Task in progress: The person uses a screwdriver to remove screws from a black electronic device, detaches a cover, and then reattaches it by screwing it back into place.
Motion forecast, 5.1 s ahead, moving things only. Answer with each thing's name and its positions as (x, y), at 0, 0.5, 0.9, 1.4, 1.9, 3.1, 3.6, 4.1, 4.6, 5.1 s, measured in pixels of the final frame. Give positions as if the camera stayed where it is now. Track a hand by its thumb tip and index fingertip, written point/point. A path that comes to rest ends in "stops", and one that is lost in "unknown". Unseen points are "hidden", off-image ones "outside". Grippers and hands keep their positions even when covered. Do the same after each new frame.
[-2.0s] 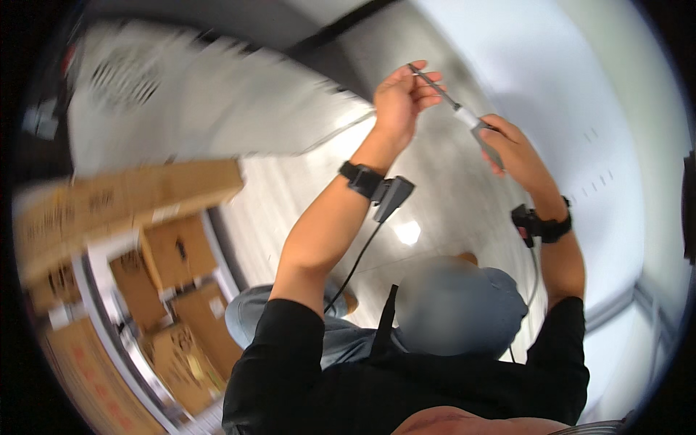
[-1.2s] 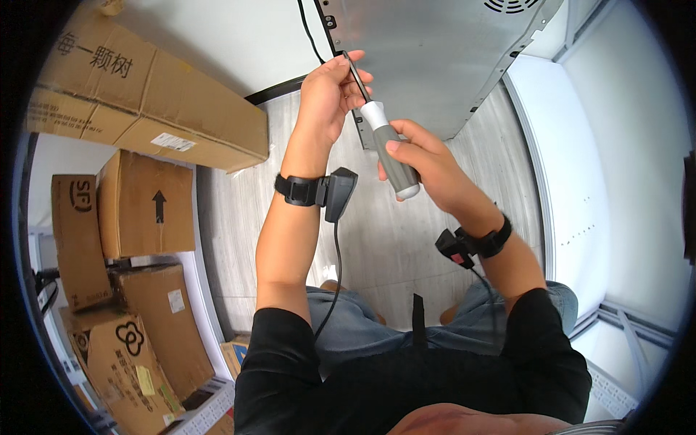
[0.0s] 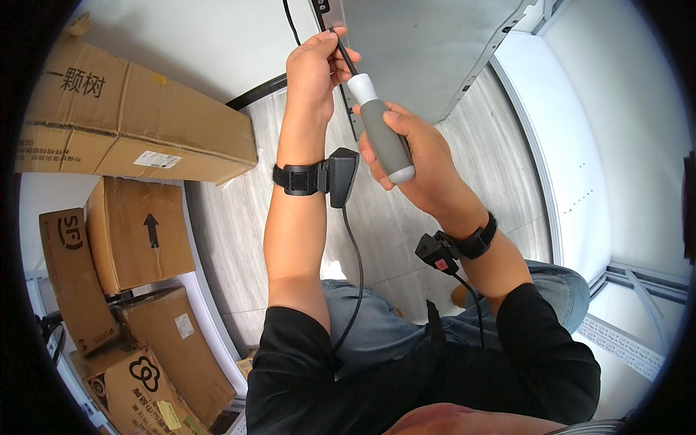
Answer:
gray and white screwdriver: (364, 94) (361, 101) (360, 102) (359, 104) (357, 105) (363, 106) (367, 104) (370, 107) (399, 118) (538, 91)
small black screw: (331, 29) (336, 29) (334, 27) (337, 27) (338, 27) (344, 27) (345, 27) (347, 27) (486, 73) (544, 109)
left hand: (330, 35)/(347, 32) (346, 43)/(344, 39) (352, 48)/(338, 38) (350, 50)/(341, 39) (355, 51)/(340, 40) (358, 54)/(346, 38) (357, 50)/(347, 40) (348, 49)/(349, 38) (363, 42)/(373, 48) (478, 41)/(484, 41)
right hand: (391, 114)/(363, 114) (357, 130)/(368, 115) (350, 139)/(359, 117) (358, 152)/(363, 125) (367, 145)/(356, 129) (372, 153)/(363, 137) (372, 151)/(367, 134) (376, 156)/(374, 131) (416, 156)/(404, 138) (555, 112)/(545, 115)

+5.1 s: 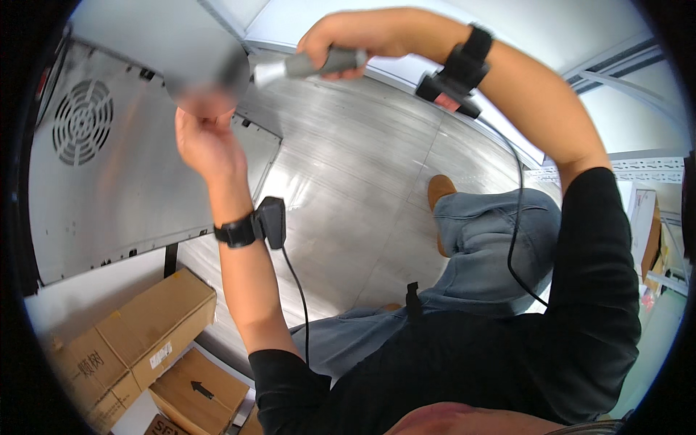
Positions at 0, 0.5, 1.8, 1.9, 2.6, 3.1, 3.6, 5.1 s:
gray and white screwdriver: (272, 72) (468, 50) (421, 23) (383, 18) (195, 342) (190, 337) (189, 336) (191, 327)
small black screw: (319, 59) (391, 28) hidden hidden hidden hidden hidden hidden
left hand: (184, 107)/(196, 90) (402, 26)/(404, 25) (361, 37)/(362, 36) (319, 41)/(325, 39) (154, 316)/(155, 302) (157, 308)/(157, 294) (152, 305)/(153, 290) (152, 298)/(155, 285)
right hand: (314, 65)/(314, 76) (485, 57)/(482, 64) (446, 36)/(446, 42) (413, 30)/(416, 36) (205, 346)/(214, 342) (203, 343)/(207, 345) (201, 339)/(205, 343) (205, 336)/(208, 332)

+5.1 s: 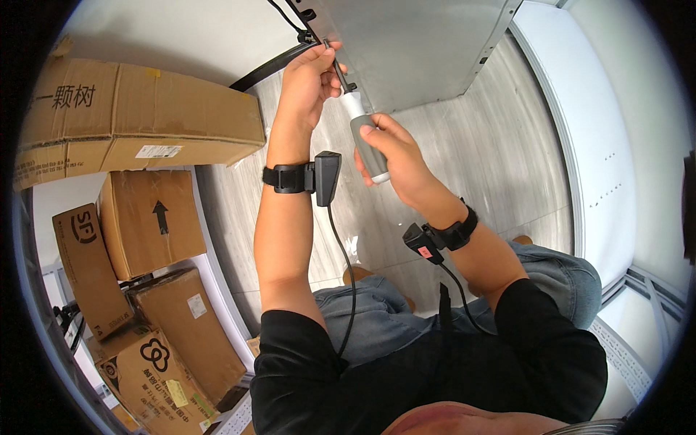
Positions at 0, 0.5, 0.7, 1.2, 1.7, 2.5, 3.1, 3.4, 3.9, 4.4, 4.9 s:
gray and white screwdriver: (353, 107) (356, 108) (355, 109) (359, 108) (360, 108) (355, 110) (364, 114) (369, 120) (394, 113) (515, 98) (667, 163)
small black screw: (326, 42) (328, 41) (326, 41) (328, 40) (331, 40) (333, 42) (334, 47) (336, 55) (350, 53) (477, 41) (593, 133)
left hand: (331, 48)/(342, 46) (339, 51)/(344, 47) (338, 49)/(344, 46) (344, 53)/(344, 47) (346, 49)/(346, 47) (330, 37)/(344, 45) (328, 46)/(345, 43) (324, 55)/(339, 50) (338, 48)/(352, 46) (450, 27)/(462, 29) (638, 83)/(639, 85)
right hand: (367, 126)/(355, 131) (358, 137)/(358, 129) (367, 137)/(358, 129) (362, 144)/(358, 128) (359, 150)/(357, 129) (366, 147)/(360, 135) (369, 153)/(364, 141) (378, 148)/(370, 146) (399, 129)/(400, 140) (530, 108)/(525, 131) (673, 169)/(665, 185)

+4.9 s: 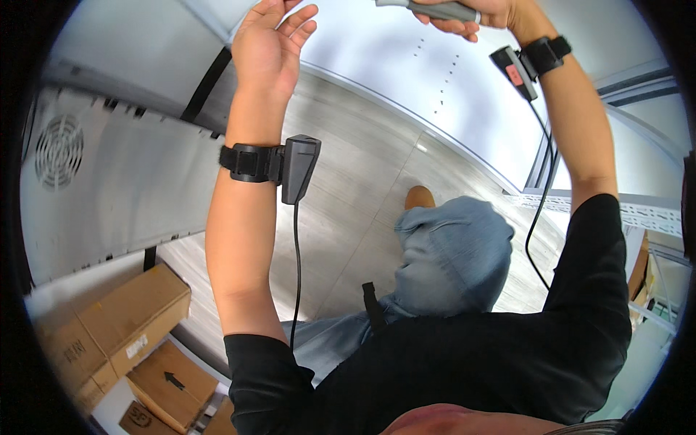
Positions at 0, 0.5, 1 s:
gray and white screwdriver: (394, 2) (471, 86) (456, 88)
small black screw: (291, 104) (395, 65) (401, 63)
left hand: (271, 5)/outside (396, 65)/(396, 64) (402, 68)/(401, 62)
right hand: outside/(426, 21) (475, 90)/(471, 104) (460, 93)/(459, 107)

